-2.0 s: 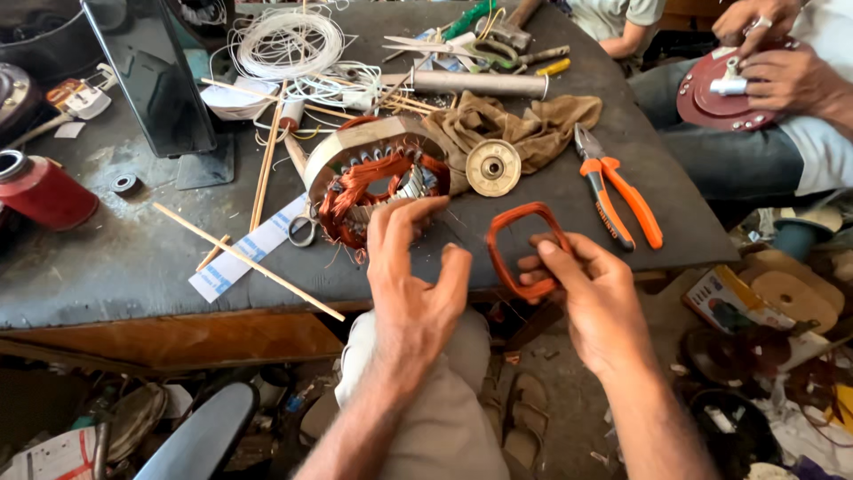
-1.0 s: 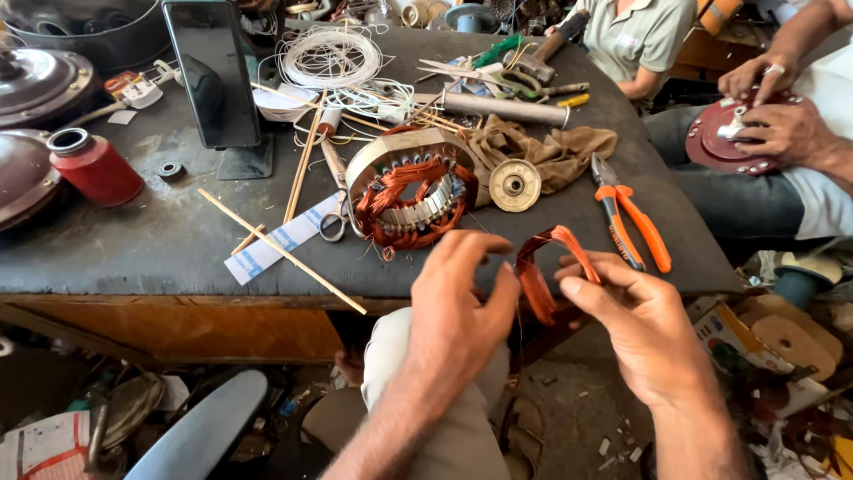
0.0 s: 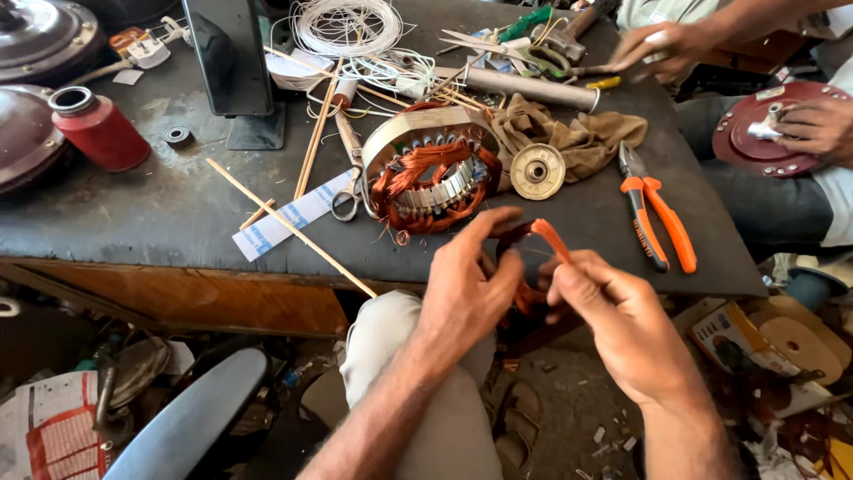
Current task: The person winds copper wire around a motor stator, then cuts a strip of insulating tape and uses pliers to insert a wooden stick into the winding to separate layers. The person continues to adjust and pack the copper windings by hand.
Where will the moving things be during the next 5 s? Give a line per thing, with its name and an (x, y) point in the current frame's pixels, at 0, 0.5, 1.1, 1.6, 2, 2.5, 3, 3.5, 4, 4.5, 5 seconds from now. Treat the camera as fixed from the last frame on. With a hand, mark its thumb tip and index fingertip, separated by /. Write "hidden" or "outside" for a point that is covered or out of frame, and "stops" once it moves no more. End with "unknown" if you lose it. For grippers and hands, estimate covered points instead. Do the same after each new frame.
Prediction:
small copper wire coil: (533, 264) (535, 257) (536, 246) (559, 242) (566, 266) (582, 281) (552, 267) (546, 262) (548, 277) (549, 277) (565, 270)
left hand: (511, 255)/(513, 213) (533, 264)/(517, 207) (515, 223)/(524, 192) (545, 285)/(545, 224) (532, 265)/(528, 251) (545, 259)/(534, 222) (544, 258)/(546, 245) (545, 246)/(529, 209) (544, 253)/(526, 206) (535, 251)/(546, 241) (548, 262)/(543, 234)
right hand: (567, 276)/(542, 280) (583, 259)/(550, 261) (573, 262)/(574, 231) (593, 256)/(594, 220) (609, 262)/(595, 233) (605, 256)/(583, 236) (567, 265)/(567, 224) (602, 248)/(592, 219) (589, 243)/(552, 272) (599, 236)/(582, 266) (594, 211)/(590, 247)

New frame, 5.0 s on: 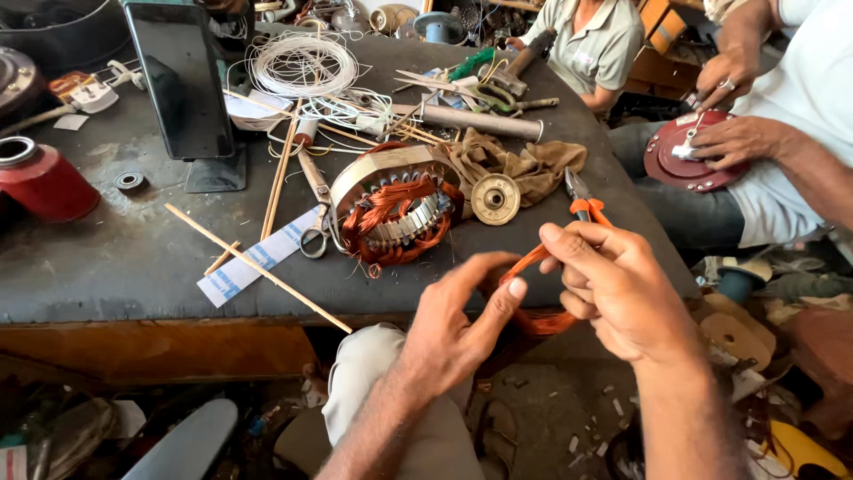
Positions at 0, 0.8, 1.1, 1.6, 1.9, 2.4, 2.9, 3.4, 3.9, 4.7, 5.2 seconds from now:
small copper wire coil: (536, 289) (456, 256) (487, 248) (544, 251) (534, 259) (507, 280) (529, 285) (506, 287) (461, 250) (502, 286) (469, 256)
left hand: (520, 284)/(512, 256) (414, 248)/(444, 254) (446, 263)/(466, 249) (502, 311)/(498, 287) (500, 304)/(502, 278) (469, 281)/(486, 270) (471, 306)/(462, 253) (474, 280)/(476, 293) (456, 272)/(465, 248) (501, 302)/(490, 287) (451, 225)/(462, 222)
right hand: (557, 232)/(556, 265) (468, 241)/(465, 207) (498, 215)/(488, 202) (555, 211)/(544, 196) (550, 224)/(539, 208) (541, 286)/(532, 258) (554, 303)/(548, 286) (515, 320)/(517, 319) (499, 311)/(499, 287) (547, 254)/(535, 248) (490, 262)/(492, 250)

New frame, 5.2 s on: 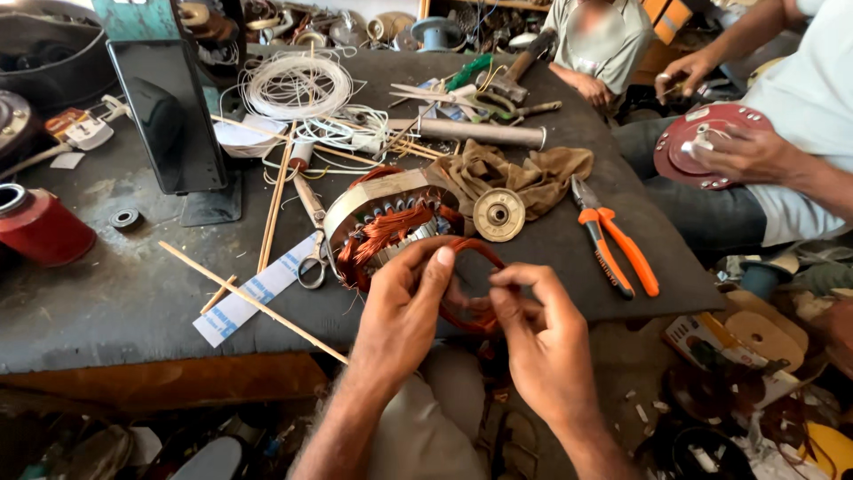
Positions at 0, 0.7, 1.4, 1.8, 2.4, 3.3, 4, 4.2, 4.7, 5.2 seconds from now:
small copper wire coil: (469, 285) (481, 258) (461, 268) (458, 280) (471, 279) (461, 293) (472, 291) (469, 292) (479, 276) (462, 284)
left hand: (448, 255)/(461, 249) (437, 223)/(465, 226) (438, 234)/(460, 228) (426, 239)/(449, 255) (442, 266)/(433, 239) (449, 261)/(465, 280) (454, 256)/(457, 301) (452, 258)/(452, 299) (448, 309)/(430, 250) (438, 314)/(431, 291)
right hand: (493, 291)/(494, 277) (478, 326)/(499, 277) (568, 325)/(577, 282) (453, 330)/(460, 301) (497, 323)/(490, 301) (451, 318)/(469, 256) (454, 293)/(486, 259) (464, 293)/(483, 276) (466, 267)/(497, 264) (457, 326)/(472, 294)

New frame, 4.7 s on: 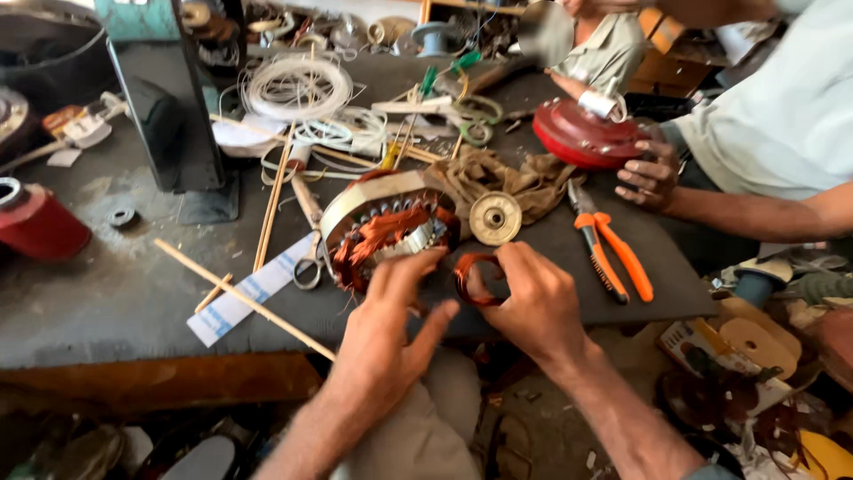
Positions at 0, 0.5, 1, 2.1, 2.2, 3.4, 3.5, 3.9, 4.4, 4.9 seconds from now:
small copper wire coil: (481, 280) (465, 287) (465, 295) (475, 311) (480, 311) (482, 294) (485, 295) (489, 288) (481, 294) (489, 296)
left hand: (450, 310)/(435, 253) (440, 316)/(434, 293) (448, 327)/(432, 295) (447, 343)/(428, 312) (444, 343)/(430, 311) (438, 315)/(440, 289) (437, 314)/(441, 288) (481, 330)/(468, 278) (469, 277)/(468, 280) (475, 284)/(480, 301)
right hand: (469, 271)/(499, 268) (459, 328)/(474, 297) (468, 335)/(480, 309) (502, 363)/(507, 315) (504, 351)/(517, 296) (529, 282)/(537, 318) (538, 281)/(536, 322) (543, 271)/(541, 314) (539, 268)/(546, 317) (544, 270)/(548, 312)

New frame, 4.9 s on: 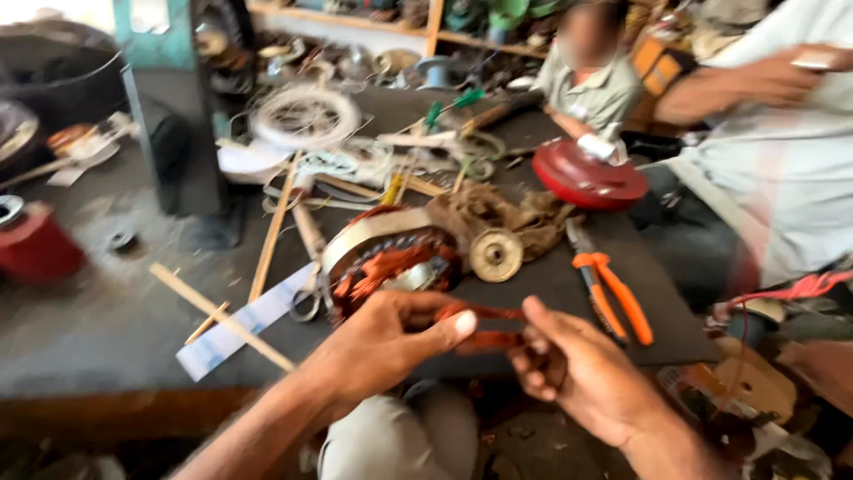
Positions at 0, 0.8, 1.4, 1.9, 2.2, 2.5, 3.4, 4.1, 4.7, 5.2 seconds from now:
small copper wire coil: (488, 328) (478, 328) (487, 317) (470, 322) (454, 310) (450, 308) (465, 342) (428, 313) (438, 312) (448, 310)
left hand: (476, 318)/(479, 334) (459, 305)/(450, 300) (471, 300)/(475, 305) (448, 305)/(465, 325) (452, 320)/(471, 301) (451, 312)/(469, 309) (455, 342)/(453, 330) (411, 303)/(412, 291) (423, 303)/(411, 272) (418, 305)/(404, 269)
right hand: (543, 301)/(547, 345) (514, 319)/(536, 355) (541, 303)/(545, 353) (460, 351)/(467, 321) (469, 333)/(473, 315) (464, 342)/(448, 336) (469, 368)/(472, 338) (430, 351)/(428, 310) (444, 349)/(453, 326) (447, 341)/(446, 316)

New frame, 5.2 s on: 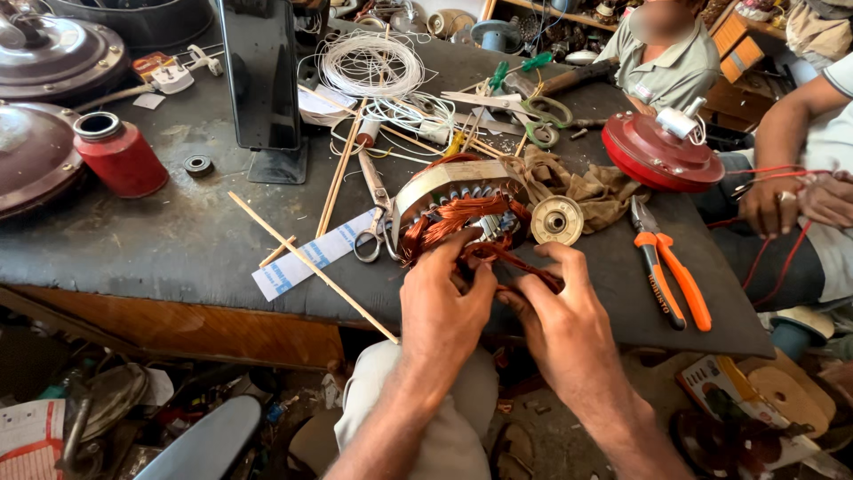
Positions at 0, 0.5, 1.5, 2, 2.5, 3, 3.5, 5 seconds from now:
small copper wire coil: (512, 271) (504, 264) (555, 233) (508, 245) (501, 240) (486, 261) (481, 257) (483, 254)
left hand: (484, 262)/(472, 227) (490, 267)/(476, 238) (457, 237)/(410, 177) (441, 188)/(455, 182) (427, 231)/(457, 207) (431, 230)/(455, 208) (425, 233)/(446, 213) (437, 223)/(463, 194)
right hand: (506, 300)/(509, 276) (500, 299)/(500, 277) (546, 256)/(543, 248) (474, 263)/(482, 245) (468, 255)/(479, 243) (466, 268)/(483, 246) (464, 276)/(478, 238) (465, 262)/(483, 245)

